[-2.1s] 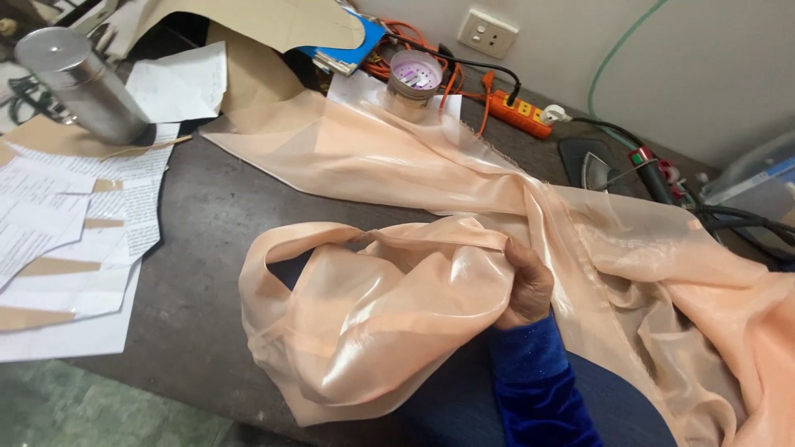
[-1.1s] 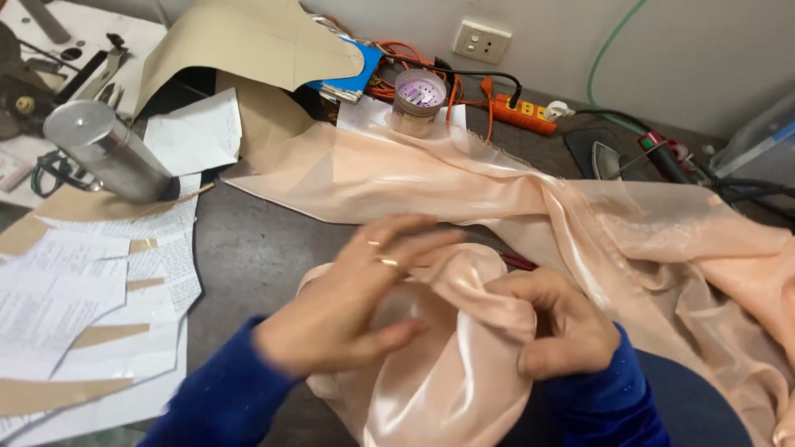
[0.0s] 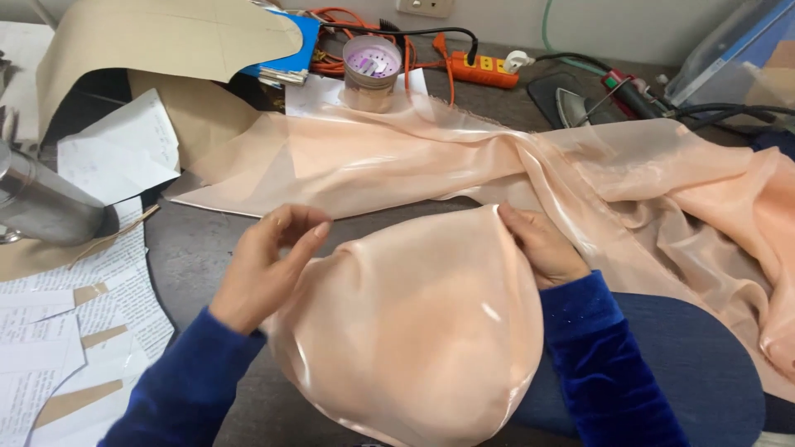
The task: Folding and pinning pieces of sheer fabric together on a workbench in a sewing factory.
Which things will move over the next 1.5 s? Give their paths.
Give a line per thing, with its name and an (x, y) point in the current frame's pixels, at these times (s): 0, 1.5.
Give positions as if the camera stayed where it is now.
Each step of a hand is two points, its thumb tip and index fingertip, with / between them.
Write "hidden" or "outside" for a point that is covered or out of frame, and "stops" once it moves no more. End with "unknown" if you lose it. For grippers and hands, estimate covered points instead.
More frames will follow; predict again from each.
sewn peach sheer fabric piece: (410, 325) (380, 320)
left hand: (322, 235)/(323, 228) (229, 351)/(280, 317)

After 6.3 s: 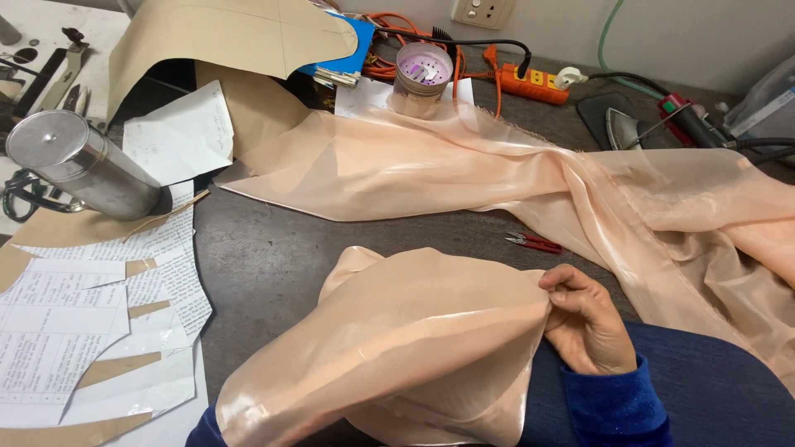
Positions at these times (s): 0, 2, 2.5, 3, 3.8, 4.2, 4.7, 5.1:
sewn peach sheer fabric piece: (404, 345) (419, 337) (414, 339) (414, 335) (434, 329) (435, 331) (440, 349) (437, 350)
right hand: (552, 297)/(547, 286) (555, 296)/(552, 284) (558, 294)/(555, 283) (556, 296)/(553, 285) (582, 276)/(578, 249) (580, 276)/(576, 264) (578, 301)/(571, 289) (573, 314)/(562, 308)

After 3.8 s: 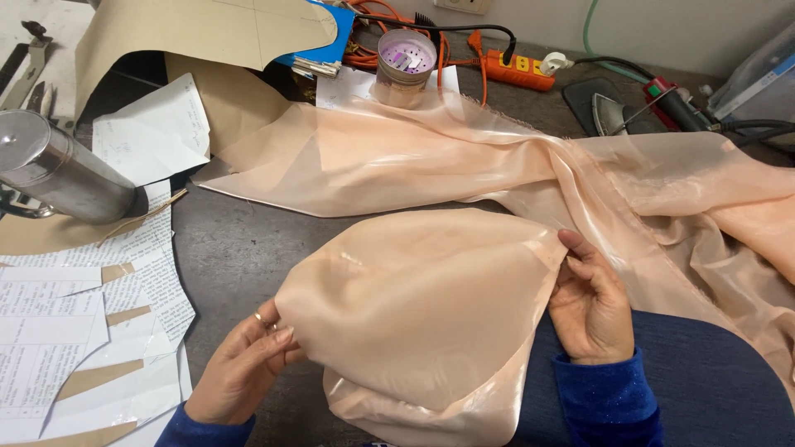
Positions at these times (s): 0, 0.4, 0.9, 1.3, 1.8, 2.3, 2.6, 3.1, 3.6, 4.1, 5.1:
sewn peach sheer fabric piece: (422, 323) (424, 325) (429, 343) (427, 343) (429, 336) (429, 335) (428, 336) (428, 337) (428, 337) (428, 337) (443, 338)
left hand: (290, 330)/(312, 295) (311, 386)/(324, 370) (315, 433)/(287, 432) (318, 416)/(312, 417) (321, 370)/(338, 363) (283, 311)/(317, 310) (275, 309)/(307, 303) (272, 309)/(304, 299) (274, 307)/(305, 299) (275, 309)/(306, 299) (372, 288)/(373, 265)
right hand: (571, 263)/(566, 236) (568, 264)/(564, 251) (566, 288)/(559, 276) (562, 302)/(551, 296) (560, 300)/(547, 296) (560, 300)/(546, 298) (559, 300)/(546, 298) (559, 300)/(546, 298) (560, 300)/(546, 298) (560, 300)/(547, 298) (545, 321)/(544, 298)

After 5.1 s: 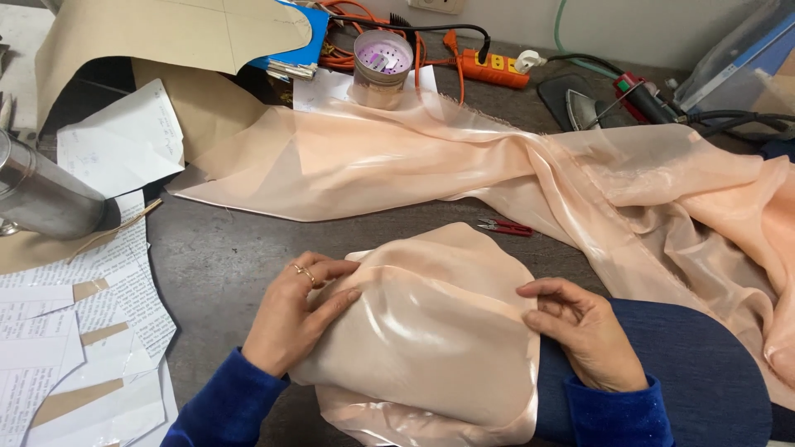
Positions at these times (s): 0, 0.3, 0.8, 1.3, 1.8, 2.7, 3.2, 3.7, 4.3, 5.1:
sewn peach sheer fabric piece: (429, 338) (427, 341) (422, 344) (425, 350) (433, 349) (433, 346) (432, 341) (434, 336) (437, 335) (439, 314)
left hand: (355, 292)/(356, 268) (354, 290)/(350, 284) (329, 298)/(327, 299) (323, 316)/(331, 318) (334, 322)/(348, 322) (341, 328)/(355, 316) (340, 328)/(353, 314) (340, 324)/(350, 309) (340, 318)/(350, 304) (353, 308)/(358, 297)
right hand: (528, 315)/(525, 292) (521, 324)/(515, 302) (539, 318)/(533, 298) (533, 316)/(530, 300) (540, 306)/(536, 292) (533, 307)/(528, 289) (531, 306)/(528, 283) (533, 306)/(530, 281) (549, 297)/(535, 285) (544, 299)/(527, 289)

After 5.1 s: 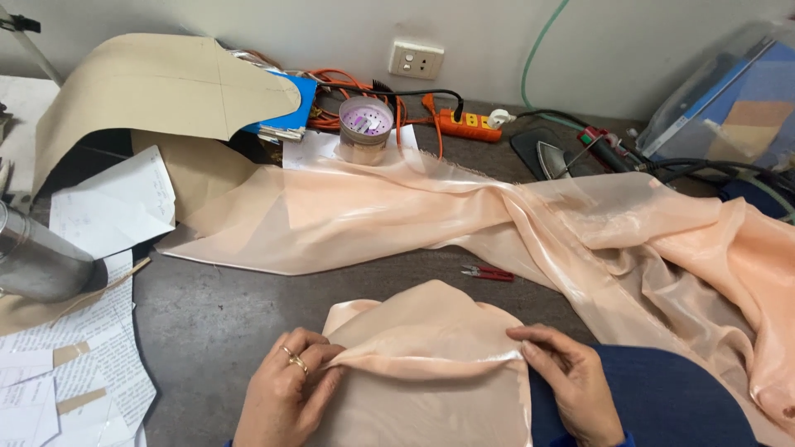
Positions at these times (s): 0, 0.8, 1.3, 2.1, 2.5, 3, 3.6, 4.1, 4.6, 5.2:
sewn peach sheer fabric piece: (425, 370) (418, 382) (404, 387) (390, 379) (386, 378) (404, 372) (388, 356) (369, 363) (368, 370) (360, 370)
left hand: (339, 369)/(344, 357) (350, 354)/(352, 341) (249, 403)/(277, 411) (222, 386)/(259, 368) (234, 388)/(260, 360) (424, 430)/(431, 399) outside/(376, 437) (342, 443)/(341, 423) outside (337, 429)/outside
right hand: (526, 350)/(510, 341) (527, 354)/(520, 331) (528, 346)/(517, 329) (526, 344)/(512, 326) (524, 348)/(512, 320) (521, 357)/(522, 295) (489, 325)/(504, 251) (480, 330)/(487, 266) (481, 332)/(485, 268) (473, 340)/(472, 278)

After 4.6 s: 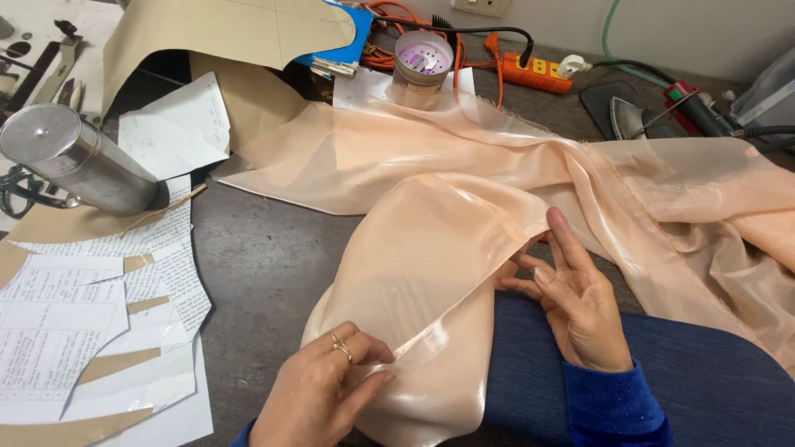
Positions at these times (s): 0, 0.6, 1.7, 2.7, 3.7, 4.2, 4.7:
sewn peach sheer fabric piece: (416, 298) (408, 298) (404, 299) (387, 310) (391, 294) stops
red thread snips: (545, 230) (545, 230) (545, 230) (545, 230) (532, 229) (526, 237) hidden
left hand: (385, 370)/(383, 365) (382, 348)/(379, 372) (373, 340)/(399, 328) (437, 307)/(455, 298) (426, 289)/(433, 317) (424, 303)/(432, 311) (428, 304)/(435, 307)
right hand: (539, 275)/(551, 212) (531, 281)/(535, 219) (564, 295)/(537, 242) (501, 323)/(468, 293) (544, 227)/(537, 218) (538, 252)/(530, 226) (495, 236)/(489, 247)

